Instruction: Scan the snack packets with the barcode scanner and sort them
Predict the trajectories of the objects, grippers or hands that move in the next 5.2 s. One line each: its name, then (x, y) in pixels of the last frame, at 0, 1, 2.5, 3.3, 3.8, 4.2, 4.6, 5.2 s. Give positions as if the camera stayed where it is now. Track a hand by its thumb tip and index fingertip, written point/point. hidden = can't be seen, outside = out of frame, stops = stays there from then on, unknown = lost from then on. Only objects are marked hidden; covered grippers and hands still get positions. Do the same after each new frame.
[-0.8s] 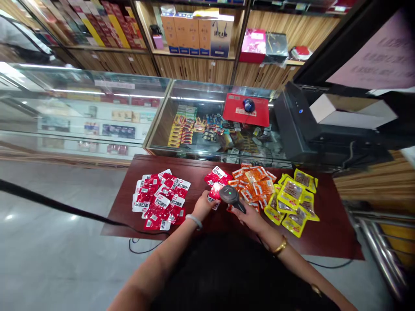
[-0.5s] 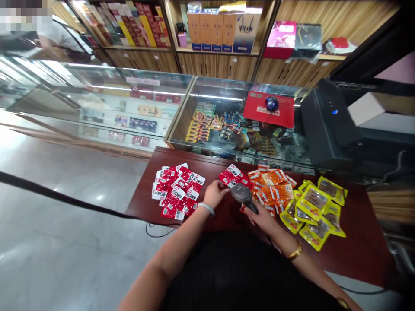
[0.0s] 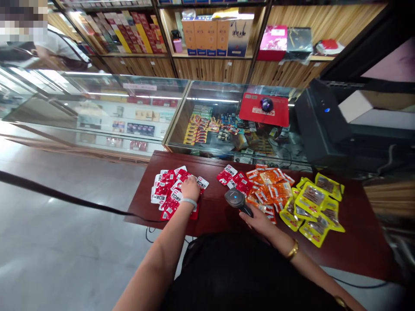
handheld barcode scanner: (237, 200) (239, 203) hidden (236, 208) (244, 201) (242, 202) (231, 206) (222, 212)
red and white snack packet: (200, 184) (228, 184) hidden hidden hidden hidden hidden hidden
red and white snack packet: hidden (191, 182) (224, 186) (224, 187) hidden hidden hidden hidden
red and white snack packet: hidden hidden hidden (167, 195) (219, 181) (227, 181) (223, 187) (223, 187)
left hand: (201, 186)/(196, 181) (204, 197)/(203, 187) (221, 193)/(219, 188) (176, 199)/(173, 193) (218, 180)/(215, 182) (228, 180)/(226, 181) (197, 202)/(195, 197) (196, 208)/(191, 198)

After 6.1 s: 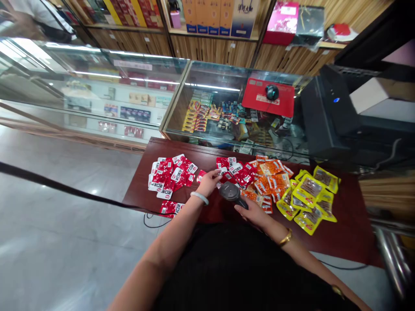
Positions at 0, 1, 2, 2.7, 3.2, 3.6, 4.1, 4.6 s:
handheld barcode scanner: (232, 194) (236, 197) (237, 198) (224, 205) (231, 201) (236, 197) (219, 188) (218, 190)
red and white snack packet: (202, 176) (215, 185) (225, 178) (223, 178) (223, 178) hidden hidden hidden
red and white snack packet: (171, 208) (171, 208) (171, 208) (193, 203) (208, 199) (224, 196) (223, 202) (223, 202)
left hand: (222, 177)/(221, 174) (211, 191)/(214, 180) (227, 185)/(225, 179) unknown
right hand: (235, 206)/(233, 200) (240, 210)/(237, 202) (241, 211)/(238, 204) (229, 219)/(227, 210) (235, 215)/(232, 205) (241, 211)/(236, 201) (222, 200)/(220, 192) (221, 202)/(220, 193)

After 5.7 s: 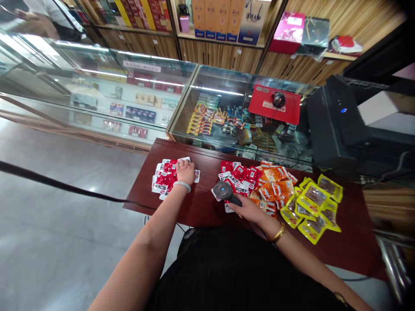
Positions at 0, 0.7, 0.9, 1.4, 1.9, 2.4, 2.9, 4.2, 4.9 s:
handheld barcode scanner: (225, 193) (223, 194) (225, 191) (224, 194) (225, 195) (222, 194) (215, 196) (213, 197) (227, 187)
red and white snack packet: (194, 175) (211, 175) (217, 174) (217, 174) (217, 174) hidden hidden hidden hidden
red and white snack packet: (184, 162) (184, 162) (184, 162) (201, 172) (205, 173) (212, 174) (216, 174) hidden hidden
red and white snack packet: hidden hidden hidden hidden hidden (178, 186) (176, 186) (197, 192) (214, 189)
right hand: (229, 204)/(227, 197) (227, 207)/(224, 198) (228, 204)/(227, 196) (227, 206)/(225, 199) (229, 208)/(227, 199) (225, 205)/(223, 197) (218, 209)/(217, 200) (216, 209)/(215, 201) (228, 200)/(227, 192)

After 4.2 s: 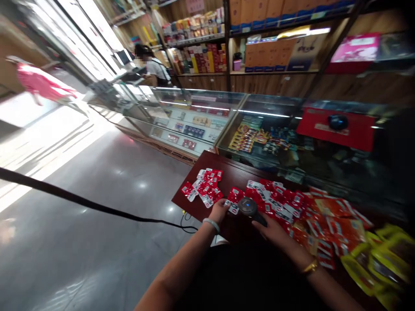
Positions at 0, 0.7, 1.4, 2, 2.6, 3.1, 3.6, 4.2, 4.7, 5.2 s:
handheld barcode scanner: (250, 209) (266, 202) (254, 206) (245, 209) (245, 204) (242, 206) (241, 210) (250, 209) (257, 203) (247, 204)
red and white snack packet: (233, 200) (251, 201) hidden hidden hidden hidden hidden hidden hidden hidden
red and white snack packet: (211, 197) (211, 197) (212, 195) (229, 201) (235, 199) hidden hidden hidden hidden hidden
red and white snack packet: (189, 191) (189, 191) (189, 191) (189, 191) (189, 191) (188, 188) (190, 191) (227, 197) (243, 202) hidden
left hand: (233, 203)/(230, 204) (249, 204)/(247, 204) (225, 208)/(217, 193) (226, 208)/(222, 202) (236, 203)/(236, 195) (196, 185)/(181, 188) (191, 194)/(186, 196) (222, 202)/(220, 195) (239, 206)/(240, 203) (212, 188)/(202, 187)
right hand: (253, 222)/(251, 214) (266, 215)/(265, 208) unknown

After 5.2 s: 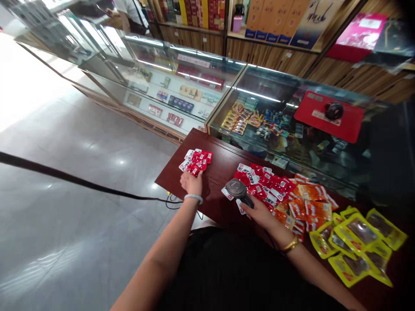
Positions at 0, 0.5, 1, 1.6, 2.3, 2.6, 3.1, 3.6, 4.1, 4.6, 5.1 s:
handheld barcode scanner: (238, 190) (229, 191) (224, 193) (243, 197) (247, 191) (251, 191) (238, 190) (239, 191) (248, 188) (231, 176) (229, 175)
red and white snack packet: (194, 169) (195, 173) (208, 176) (240, 178) hidden hidden hidden hidden hidden hidden hidden
red and white snack packet: hidden (202, 177) (203, 177) (204, 177) (228, 182) (236, 188) hidden hidden hidden hidden hidden
red and white snack packet: hidden (197, 163) (197, 163) (197, 163) (197, 163) (197, 163) (203, 169) (218, 179) (231, 180) hidden hidden
red and white snack packet: hidden hidden hidden hidden (205, 154) (205, 154) (205, 154) (205, 154) (205, 154) (207, 153) (217, 165)
red and white snack packet: hidden (196, 150) (196, 150) (196, 150) (196, 150) (196, 150) (196, 150) (196, 150) (196, 150) (199, 146) (210, 166)
left hand: (201, 172)/(190, 170) (196, 175)/(190, 174) (203, 179)/(203, 182) (225, 176)/(220, 173) (224, 186)/(221, 182) (237, 187)/(237, 181) (215, 177)/(206, 166) (216, 187)/(212, 178) (234, 189)/(229, 179) (204, 151)/(200, 143) (214, 174)/(209, 162)
right hand: (240, 204)/(239, 197) (232, 204)/(231, 195) (227, 206)/(225, 193) (245, 210)/(242, 201) (247, 204)/(245, 194) (252, 204)/(249, 196) (240, 203)/(238, 196) (241, 204)/(239, 196) (250, 201)/(247, 192) (231, 187)/(231, 182) (230, 185)/(230, 180)

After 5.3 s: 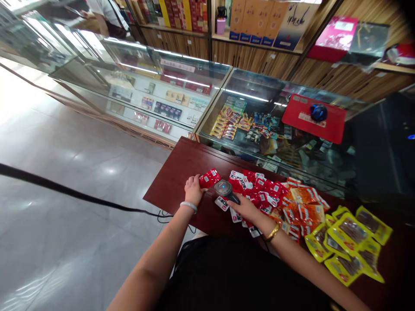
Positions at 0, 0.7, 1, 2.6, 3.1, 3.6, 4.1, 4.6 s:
handheld barcode scanner: (226, 190) (235, 196) hidden (292, 241) (291, 246) (244, 221) (223, 207) (241, 201)
red and white snack packet: (211, 177) (218, 186) (236, 179) hidden hidden hidden hidden hidden
red and white snack packet: (203, 180) (206, 178) (211, 175) hidden hidden hidden hidden hidden
red and white snack packet: hidden hidden hidden hidden (247, 222) (222, 189) (212, 176) (203, 165)
left hand: (206, 188)/(200, 176) (218, 193)/(216, 182) (217, 183)/(210, 171) (251, 234)/(257, 224) (248, 222)/(241, 214) (223, 194)/(220, 193) unknown
right hand: (227, 202)/(226, 196) (237, 210)/(235, 202) unknown

